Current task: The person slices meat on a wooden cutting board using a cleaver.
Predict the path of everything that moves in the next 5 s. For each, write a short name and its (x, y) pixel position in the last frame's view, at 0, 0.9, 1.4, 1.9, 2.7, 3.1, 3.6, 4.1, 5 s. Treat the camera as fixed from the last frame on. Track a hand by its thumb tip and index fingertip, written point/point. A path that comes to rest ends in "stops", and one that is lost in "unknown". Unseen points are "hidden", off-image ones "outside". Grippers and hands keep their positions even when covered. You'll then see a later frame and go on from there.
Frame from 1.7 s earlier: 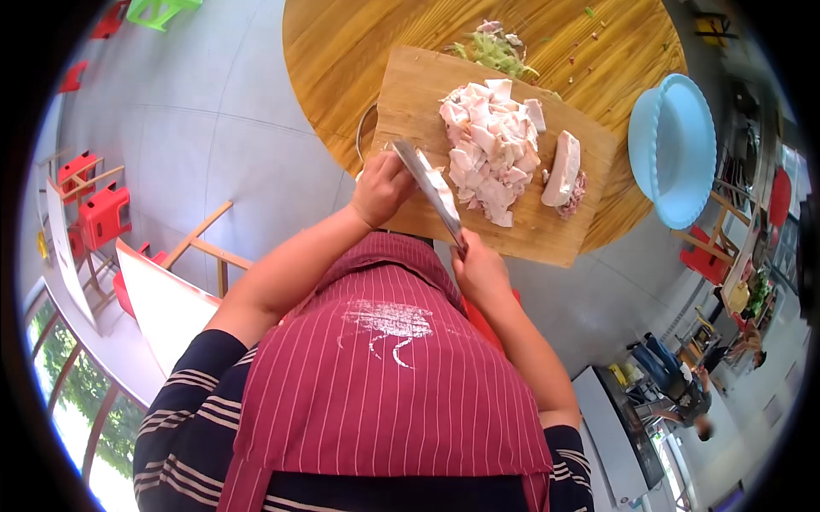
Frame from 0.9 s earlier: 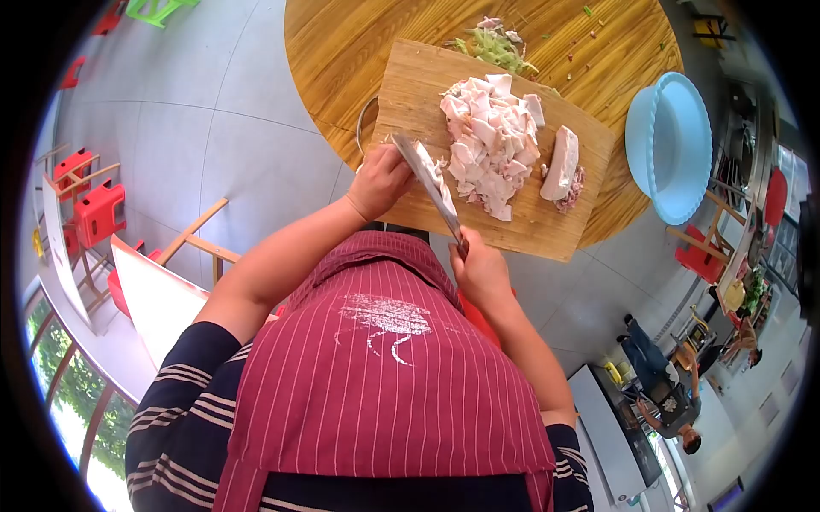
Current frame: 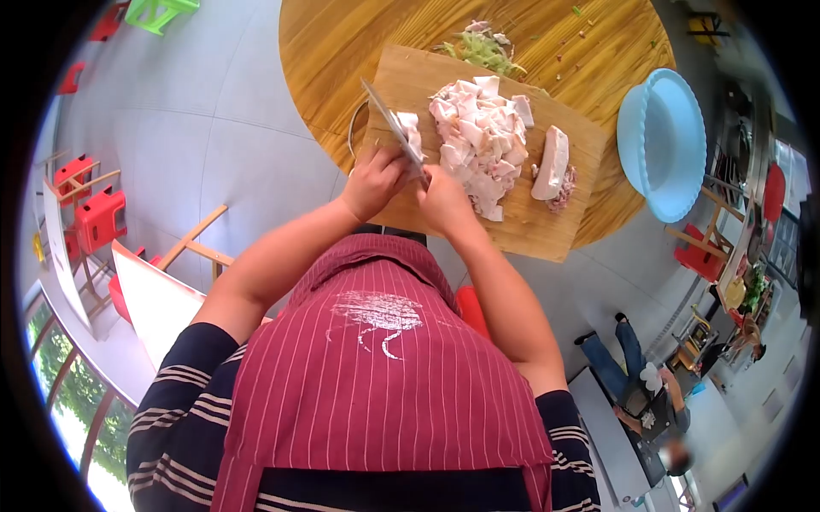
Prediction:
steel cleaver: (396, 129) (402, 163) (399, 133) (526, 150) (464, 132) (417, 191) (422, 195) (458, 133) (441, 133)
right hand: (422, 181)/(427, 170) (428, 228)/(437, 210) (424, 187)/(431, 176) (486, 211)/(490, 212) (451, 183)/(453, 186) (438, 256)/(448, 242) (442, 256)/(450, 243) (449, 187)/(449, 190) (441, 185)/(447, 180)

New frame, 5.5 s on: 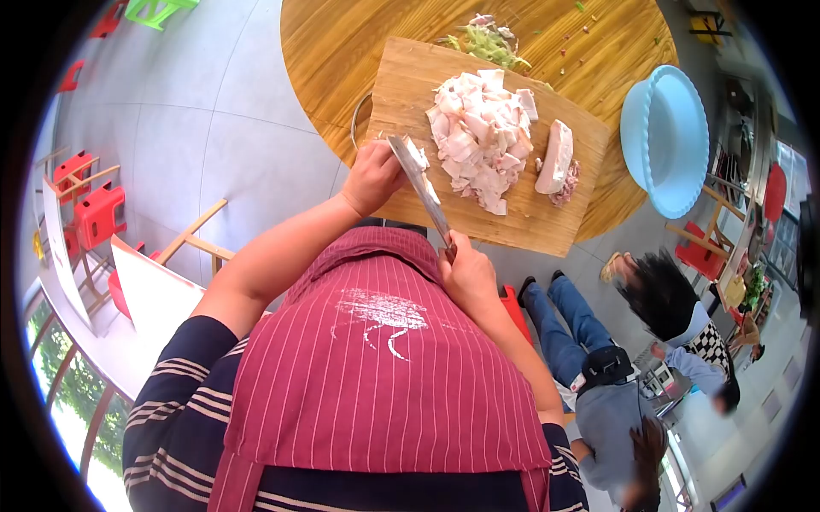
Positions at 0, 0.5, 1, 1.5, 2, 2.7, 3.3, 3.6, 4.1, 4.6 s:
steel cleaver: (422, 187) (415, 164) (399, 118) (419, 169) (400, 141) (463, 138) (458, 166) (406, 138) (417, 182) (402, 152)
right hand: (440, 254)/(451, 239) (438, 228)/(444, 212) (422, 172)/(425, 162) (442, 229)/(450, 216) (426, 207)/(431, 193) (469, 188)/(471, 193) (473, 231)/(482, 222) (432, 194)/(438, 186) (442, 246)/(451, 236) (432, 215)/(439, 205)

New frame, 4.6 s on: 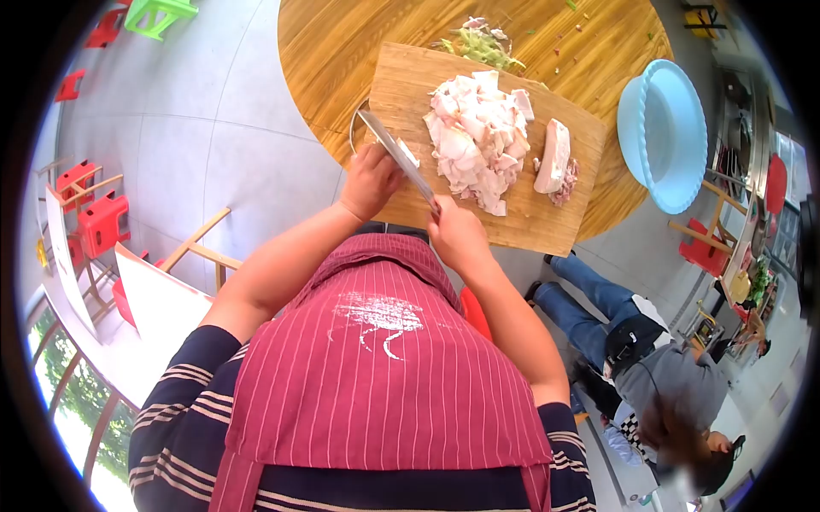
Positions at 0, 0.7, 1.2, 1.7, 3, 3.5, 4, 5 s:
steel cleaver: (400, 156) (453, 124) (460, 190) (414, 182) (465, 146) (561, 161) (404, 155) (407, 170)
right hand: (430, 218)/(438, 208) (455, 174)/(456, 180) (474, 247)/(484, 235) (441, 247)/(449, 232) (470, 203)/(471, 198) (530, 220)/(538, 211) (433, 208)/(439, 198) (438, 229)/(442, 215)

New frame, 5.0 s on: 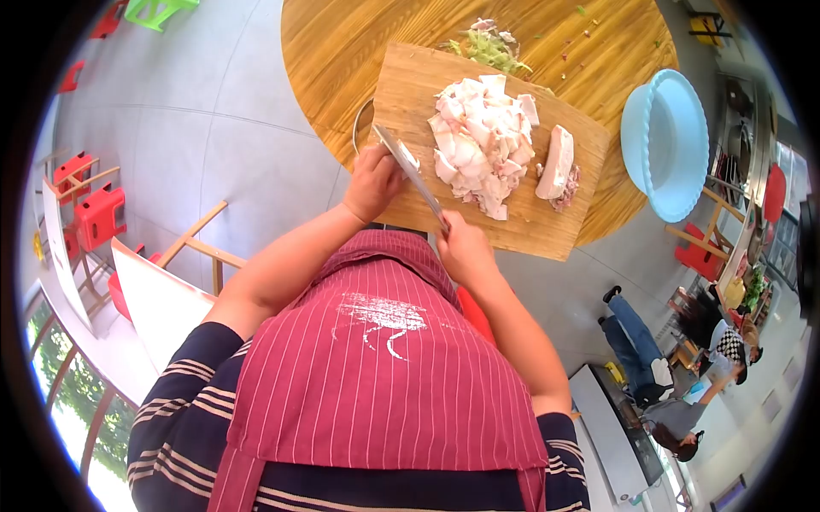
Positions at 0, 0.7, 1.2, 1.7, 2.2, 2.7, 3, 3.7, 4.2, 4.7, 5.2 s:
steel cleaver: (410, 173) (471, 144) (421, 197) (415, 183) (423, 135) (420, 182) (427, 191) (412, 165) (461, 148) (405, 168) (414, 171)
right hand: (440, 234)/(444, 220) (462, 204)/(462, 205) (447, 260)/(455, 246) (441, 243)/(445, 230) (441, 190)/(444, 183) (450, 243)/(456, 226) (455, 255)/(463, 238) (439, 225)/(443, 208) (463, 207)/(469, 201) (435, 228)/(442, 213) (436, 230)/(443, 215)

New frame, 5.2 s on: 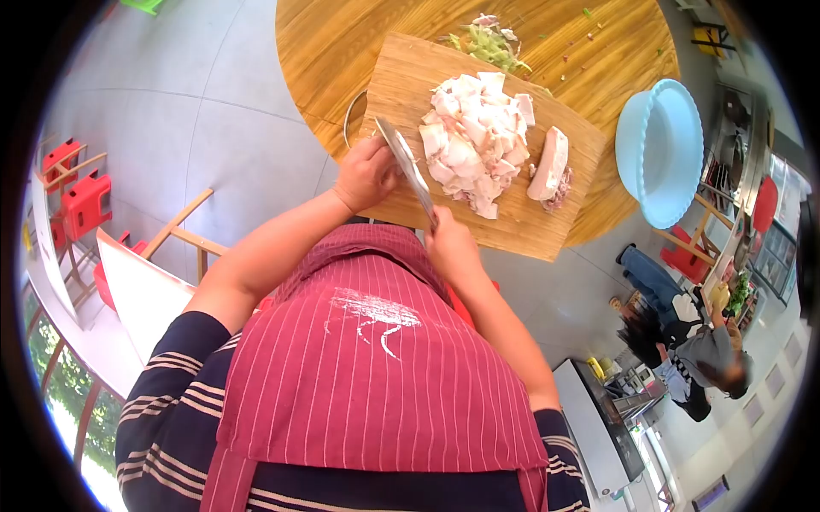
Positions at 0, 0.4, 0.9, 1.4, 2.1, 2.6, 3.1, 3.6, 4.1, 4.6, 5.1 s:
steel cleaver: (407, 166) (454, 137) (417, 190) (393, 148) (424, 126) (410, 185) (408, 176) (397, 117) (503, 153) (392, 141) (406, 182)
right hand: (427, 227)/(434, 211) (445, 192)/(449, 190) (437, 257)/(446, 242) (420, 213)/(427, 198) (438, 184)/(441, 181) (432, 251)/(439, 235) (427, 240)/(435, 224) (413, 173)/(414, 169) (472, 215)/(476, 209) (421, 199)/(427, 187) (427, 249)/(435, 234)

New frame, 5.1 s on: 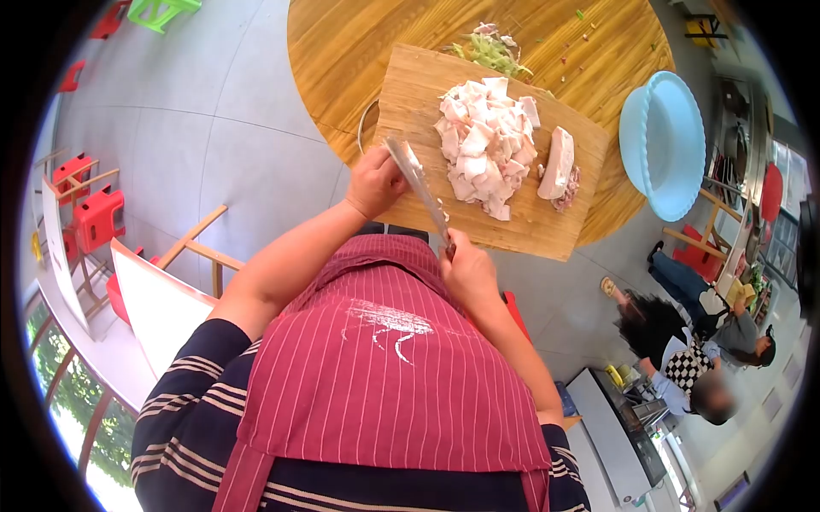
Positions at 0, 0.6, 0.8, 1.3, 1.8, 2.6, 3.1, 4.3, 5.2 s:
steel cleaver: (419, 186) (422, 186) (415, 169) (471, 162) (420, 189) (418, 132) (417, 188) (468, 154) (427, 191)
right hand: (442, 250)/(449, 235) (446, 246)/(452, 233) (435, 233)/(440, 217) (473, 219)/(472, 217) (440, 250)/(448, 232) (438, 185)/(441, 183) (442, 254)/(450, 236) (465, 214)/(465, 216) (447, 254)/(453, 240)

